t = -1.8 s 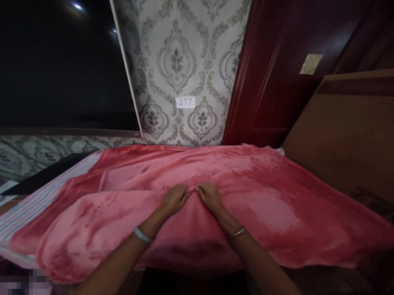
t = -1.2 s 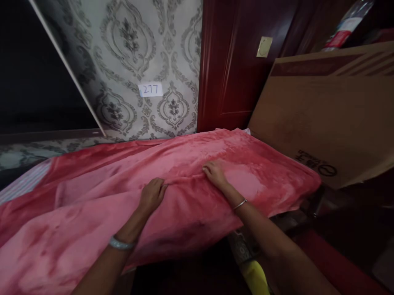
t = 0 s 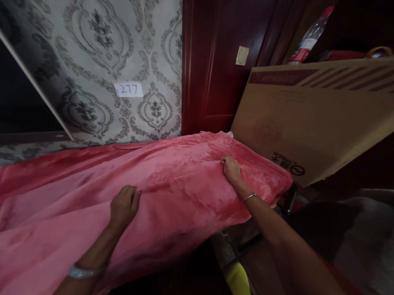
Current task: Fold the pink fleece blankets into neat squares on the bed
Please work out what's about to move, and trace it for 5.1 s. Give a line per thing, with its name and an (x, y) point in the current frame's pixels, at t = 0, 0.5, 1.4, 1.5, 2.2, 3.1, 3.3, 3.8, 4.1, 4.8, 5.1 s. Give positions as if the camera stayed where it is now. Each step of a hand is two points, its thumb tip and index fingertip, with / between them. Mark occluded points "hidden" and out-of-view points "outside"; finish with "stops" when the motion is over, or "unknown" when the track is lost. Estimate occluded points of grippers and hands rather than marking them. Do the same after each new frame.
pink fleece blanket: (148, 205) (150, 201) (152, 200) (152, 200) (143, 208) (105, 240) (86, 251) (104, 237) (133, 221) (154, 213) (155, 214)
left hand: (139, 191)/(139, 194) (135, 190)/(135, 192) (138, 190)/(138, 192) (135, 190)/(135, 191) (125, 192)/(123, 196) (76, 189)/(73, 191) (47, 179)/(45, 184) (55, 159)/(54, 164) (92, 160)/(95, 163) (127, 183)/(130, 182) (107, 213)/(113, 200)
right hand: (223, 162)/(220, 163) (228, 166)/(221, 164) (238, 148)/(235, 150) (240, 148)/(236, 149) (244, 158)/(237, 159) (264, 146)/(255, 144) (271, 128)/(260, 128) (251, 112)/(241, 112) (236, 126)/(231, 126) (138, 186)/(140, 184) (147, 189)/(147, 190)

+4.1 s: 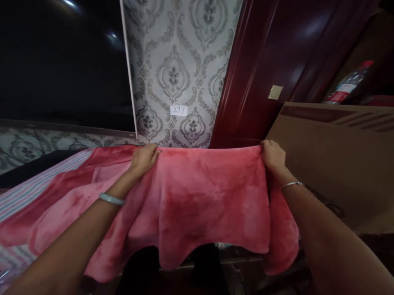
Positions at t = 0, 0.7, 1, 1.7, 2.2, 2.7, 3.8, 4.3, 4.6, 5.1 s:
pink fleece blanket: (169, 201) (185, 199) (187, 200) (189, 197) (190, 198) (191, 201) (198, 174) (200, 163) (191, 169) (186, 172)
left hand: (158, 151)/(157, 154) (172, 172)/(172, 173) (157, 188)/(160, 182) (72, 217)/(83, 207) (67, 216)/(72, 215) (68, 208)/(68, 213) unknown
right hand: (264, 148)/(259, 147) (178, 176)/(178, 176) (184, 180)/(183, 182) (196, 192)/(195, 191) (199, 191)/(198, 190) (195, 202)/(192, 198) unknown

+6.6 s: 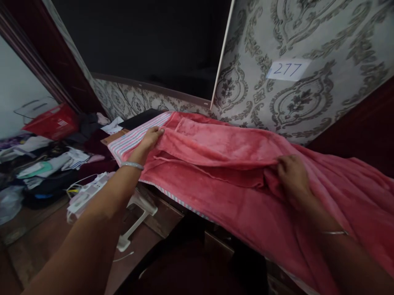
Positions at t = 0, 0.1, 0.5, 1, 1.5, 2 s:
left hand: (164, 133)/(161, 136) (163, 133)/(161, 136) (164, 147)/(161, 148) unknown
right hand: (277, 165)/(272, 162) (286, 162)/(282, 156) (266, 179)/(262, 178) (260, 185)/(265, 174) (263, 182)/(262, 168) (263, 183)/(256, 174)

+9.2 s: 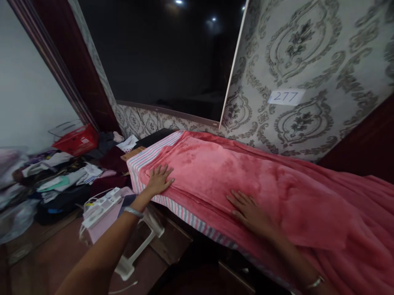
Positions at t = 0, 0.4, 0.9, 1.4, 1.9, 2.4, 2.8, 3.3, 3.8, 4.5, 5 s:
pink fleece blanket: (274, 197) (274, 197) (274, 197) (270, 192) (266, 188) (265, 194) (269, 195) (277, 200) (280, 203) (272, 199) (272, 199)
left hand: (173, 179)/(173, 169) (172, 179)/(172, 169) (172, 168)/(173, 166) unknown
right hand: (231, 209)/(226, 197) (203, 182)/(200, 171) (186, 192)/(182, 179) (188, 187)/(183, 176) (189, 184)/(184, 175) (200, 173)/(198, 161) (254, 165)/(258, 160) (256, 166)/(259, 162) (256, 166)/(261, 162) (254, 164)/(258, 161) (254, 164)/(259, 161)

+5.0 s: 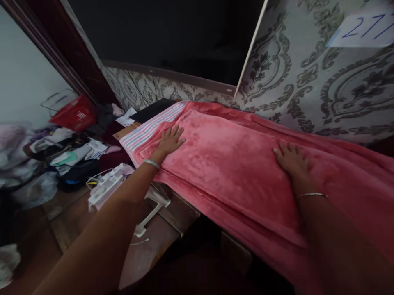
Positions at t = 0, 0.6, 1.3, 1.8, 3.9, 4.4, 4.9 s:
pink fleece blanket: (289, 188) (289, 188) (247, 158) (243, 158) (249, 160) (248, 160) hidden
left hand: (183, 140)/(182, 129) (184, 136)/(183, 126) (240, 151)/(241, 142) (242, 150)/(241, 141) (241, 150)/(240, 141) (238, 151)/(241, 143) unknown
right hand: (274, 146)/(280, 142) (228, 194)/(227, 176) outside outside unknown

